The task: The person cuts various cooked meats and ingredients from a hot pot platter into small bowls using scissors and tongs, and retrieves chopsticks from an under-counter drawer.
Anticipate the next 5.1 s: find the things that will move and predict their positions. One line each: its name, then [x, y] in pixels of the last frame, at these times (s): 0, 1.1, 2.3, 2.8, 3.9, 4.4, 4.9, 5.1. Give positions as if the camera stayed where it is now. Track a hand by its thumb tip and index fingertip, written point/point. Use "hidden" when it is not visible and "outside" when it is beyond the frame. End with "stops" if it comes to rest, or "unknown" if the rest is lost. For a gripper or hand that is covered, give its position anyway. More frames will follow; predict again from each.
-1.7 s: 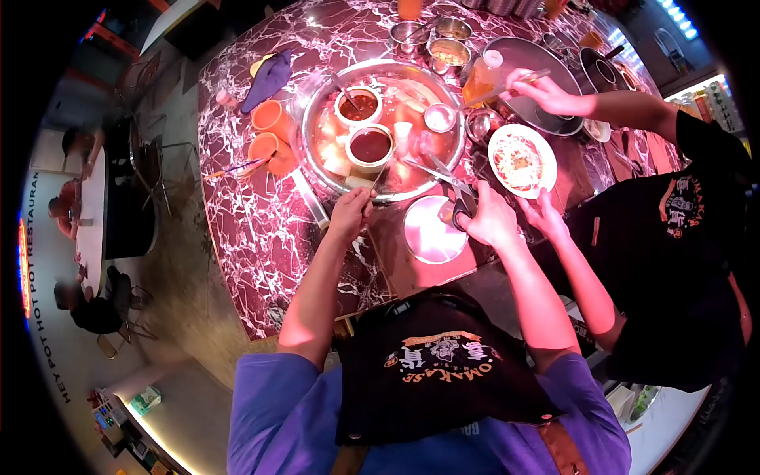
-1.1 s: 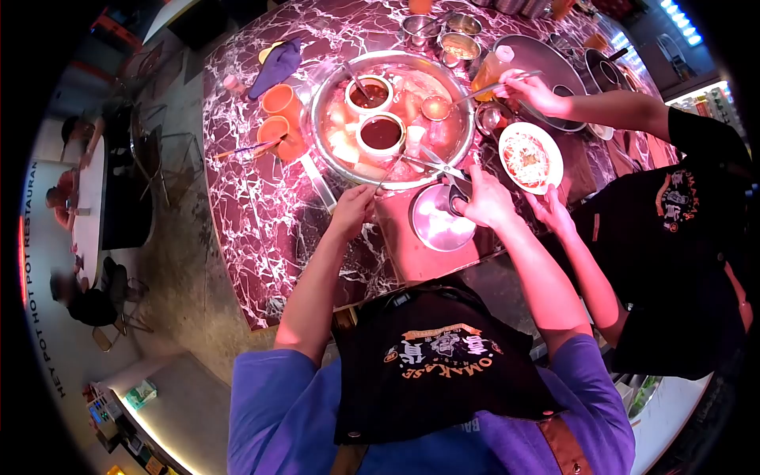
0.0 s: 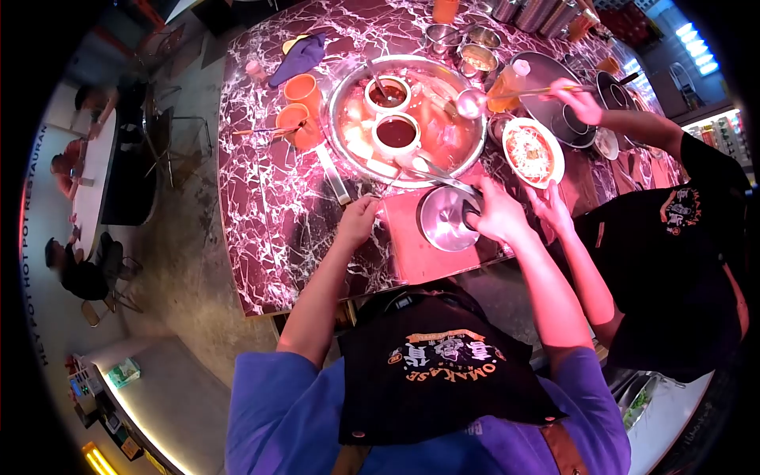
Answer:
black-handled kitchen scissors: [451, 185] [438, 177] [485, 240] [492, 244] [496, 250] [488, 240] [453, 167] [445, 163]
thin metal meat fork: [391, 183] [389, 182] [420, 236] [419, 235] [421, 239] [424, 241] [383, 223] [392, 216]
pale tube-shaped piece of meat: [411, 163] [398, 167] [447, 218] [444, 221] [445, 224] stops
left hand: [377, 202]/[380, 205] [380, 195]/[383, 203] [405, 248]/[407, 242] [404, 248]/[406, 242] [403, 254]/[414, 254] [406, 255]/[413, 257] [376, 243]/[377, 240] [387, 238]/[387, 237]
right hand: [470, 214]/[479, 184] [466, 188]/[460, 177] [507, 266]/[506, 239] [519, 268]/[518, 243] [516, 284]/[522, 257] [503, 268]/[509, 243] [477, 174]/[471, 155] [469, 167]/[459, 151]

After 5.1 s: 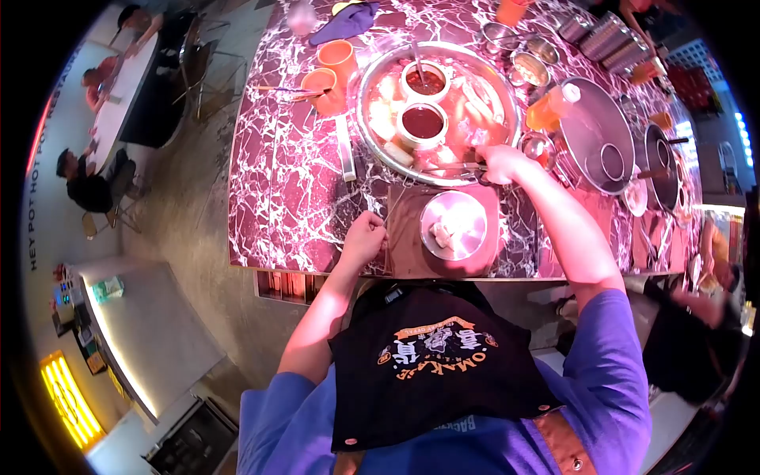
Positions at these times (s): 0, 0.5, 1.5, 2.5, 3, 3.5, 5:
black-handled kitchen scissors: [463, 167] [491, 167] [488, 249] [485, 256] [497, 253] stops
thin metal meat fork: [393, 207] [424, 177] [414, 232] [413, 239] [414, 237] [410, 232] [402, 224]
brownish piece of cooked meat: [427, 165] [454, 158] [445, 223] [446, 229] [447, 228] [450, 221] [450, 230]
left hand: [383, 227]/[382, 226] [415, 185]/[410, 190] [399, 243]/[400, 235] [395, 249]/[398, 243] [398, 246]/[401, 242] [389, 247]/[392, 241] [378, 245]/[382, 235]
right hand: [486, 179]/[481, 159] [515, 186]/[510, 170] [507, 280]/[513, 250] [502, 280]/[504, 251] [513, 284]/[523, 253] [502, 275]/[500, 248] [506, 281]/[513, 251]

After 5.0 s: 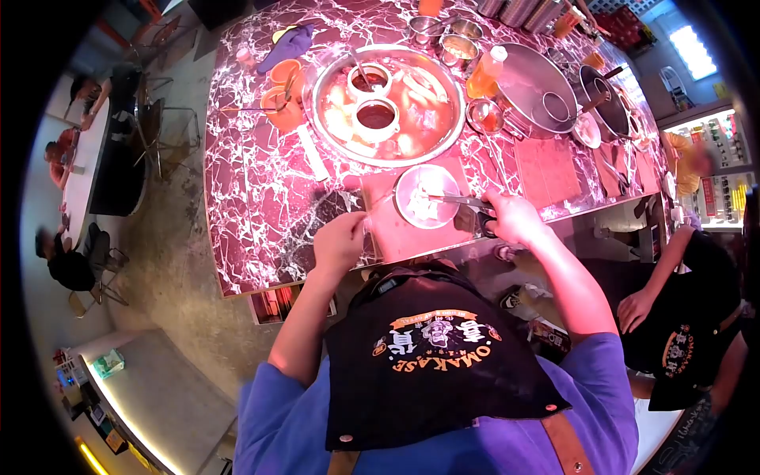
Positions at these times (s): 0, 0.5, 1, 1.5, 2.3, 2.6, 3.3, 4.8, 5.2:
black-handled kitchen scissors: [470, 203] [509, 227] [475, 181] [467, 172] [477, 185] stops
thin metal meat fork: [380, 202] [390, 206] [397, 189] [390, 201] stops
left hand: [363, 225]/[365, 216] [396, 223]/[396, 226] [404, 204]/[404, 203] [365, 267]/[359, 264] [332, 280]/[332, 283] [325, 276]/[333, 285] [327, 321]/[329, 324] [328, 330]/[337, 328] [329, 328]/[336, 327]
right hand: [491, 226]/[488, 198] [513, 236]/[512, 223] [482, 200]/[480, 180] [483, 189]/[476, 176] [440, 325]/[439, 315] [442, 334]/[443, 326] [345, 316]/[349, 314] [332, 318]/[340, 310] [337, 314]/[343, 315]

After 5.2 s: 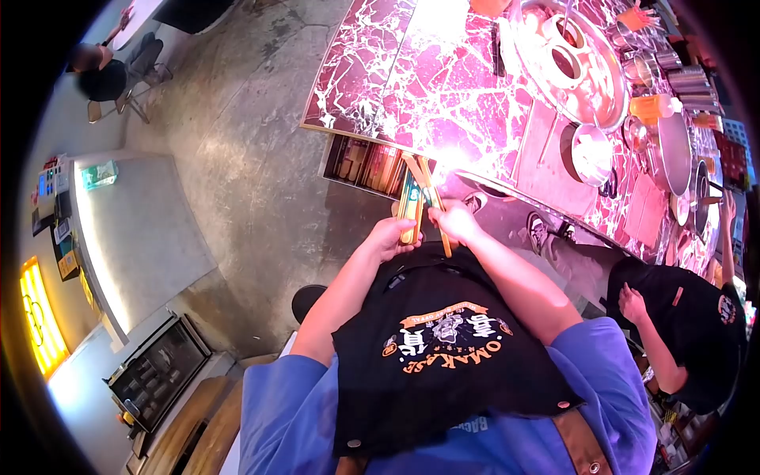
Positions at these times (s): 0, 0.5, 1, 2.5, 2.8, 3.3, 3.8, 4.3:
bunch of paper-wrapped chopsticks: [420, 204] [429, 197] [487, 226] [523, 170] [506, 165] [474, 98] [395, 118] [364, 210]
left hand: [413, 221]/[418, 225] [412, 226]/[414, 223] [352, 289]/[356, 288] [421, 196]/[435, 211] [408, 189]/[422, 200] [421, 84]/[429, 102] [403, 120]/[405, 134] [345, 195]/[343, 190]
right hand: [431, 210]/[434, 216] [432, 186]/[427, 195] [499, 246]/[489, 247] [492, 193]/[489, 211] [484, 195]/[482, 210] [477, 198]/[467, 210] outside outside

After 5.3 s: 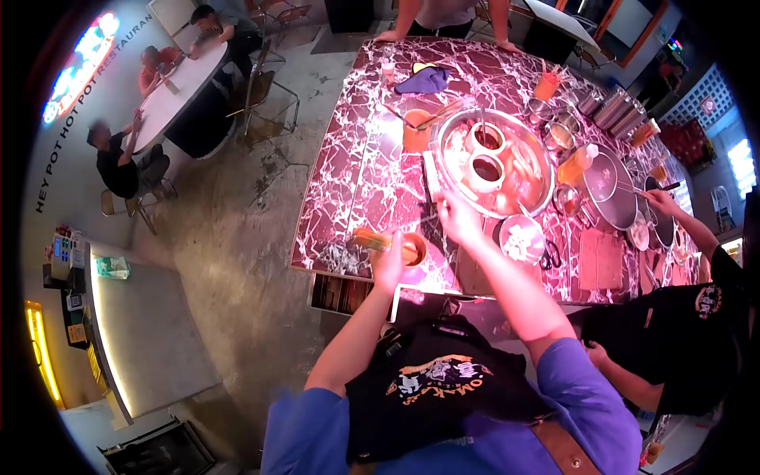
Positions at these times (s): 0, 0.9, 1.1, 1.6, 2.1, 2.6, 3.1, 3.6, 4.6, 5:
bunch of paper-wrapped chopsticks: [380, 242] [387, 199] [386, 171] stops
orange cup holding utensils: [417, 129] [521, 208] [554, 337] [597, 448] [635, 442] [669, 423] [662, 428] hidden hidden hidden
left hand: [397, 233]/[399, 231] [404, 193]/[407, 197] [408, 168]/[400, 182] [484, 251]/[474, 249] [586, 334]/[581, 327] [580, 362]/[576, 358] [547, 421]/[543, 420] [515, 416]/[505, 416] [356, 316]/[359, 321] [444, 280]/[439, 271]
right hand: [441, 204]/[436, 195] [516, 227]/[524, 219] [540, 356]/[551, 352] [582, 450]/[584, 454] [627, 438]/[623, 443] [665, 423]/[663, 426] [660, 427]/[660, 431] [583, 387]/[582, 387] [532, 350]/[528, 351] [544, 257]/[553, 248]

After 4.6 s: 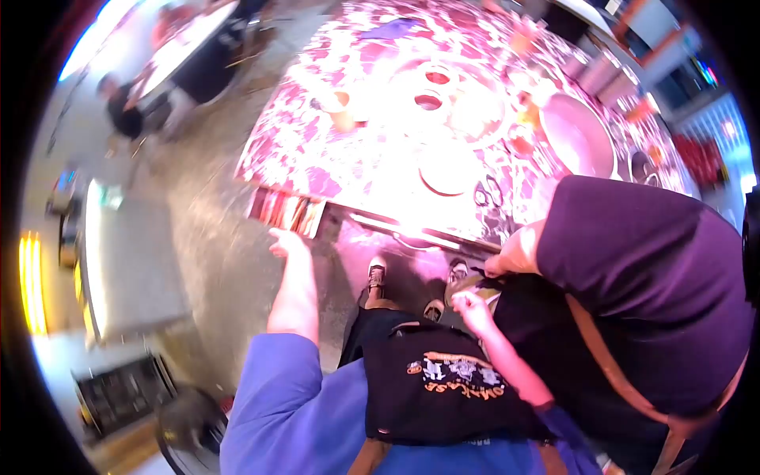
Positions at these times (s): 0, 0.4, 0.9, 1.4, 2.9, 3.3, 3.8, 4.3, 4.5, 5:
black-handled kitchen scissors: [487, 190] [481, 178] [480, 196] [448, 346] [564, 433] [631, 384] [685, 289] [684, 211] stops
small steel bowl: [448, 167] [448, 167] [448, 167] [447, 168] [632, 390] [654, 327] [662, 289] [669, 275] stops
thin metal meat fork: hidden [400, 161] [410, 153] [428, 150] [639, 375] [644, 320] [657, 283] [664, 265] [670, 256] [672, 202]
left hand: [275, 224]/[283, 234] [349, 191]/[347, 183] [406, 168]/[404, 168] [426, 179]/[431, 165] [628, 391]/[631, 386] [649, 331]/[650, 326] [657, 294]/[657, 289] [664, 280]/[662, 274] [669, 265]/[668, 262] [672, 207]/[670, 207]
right hand: [453, 297]/[450, 298] [479, 192]/[492, 185] [481, 208]/[490, 201] [429, 360]/[438, 363] [561, 433]/[557, 436] [623, 394]/[625, 394] [682, 300]/[685, 295] [685, 218]/[686, 210] stops

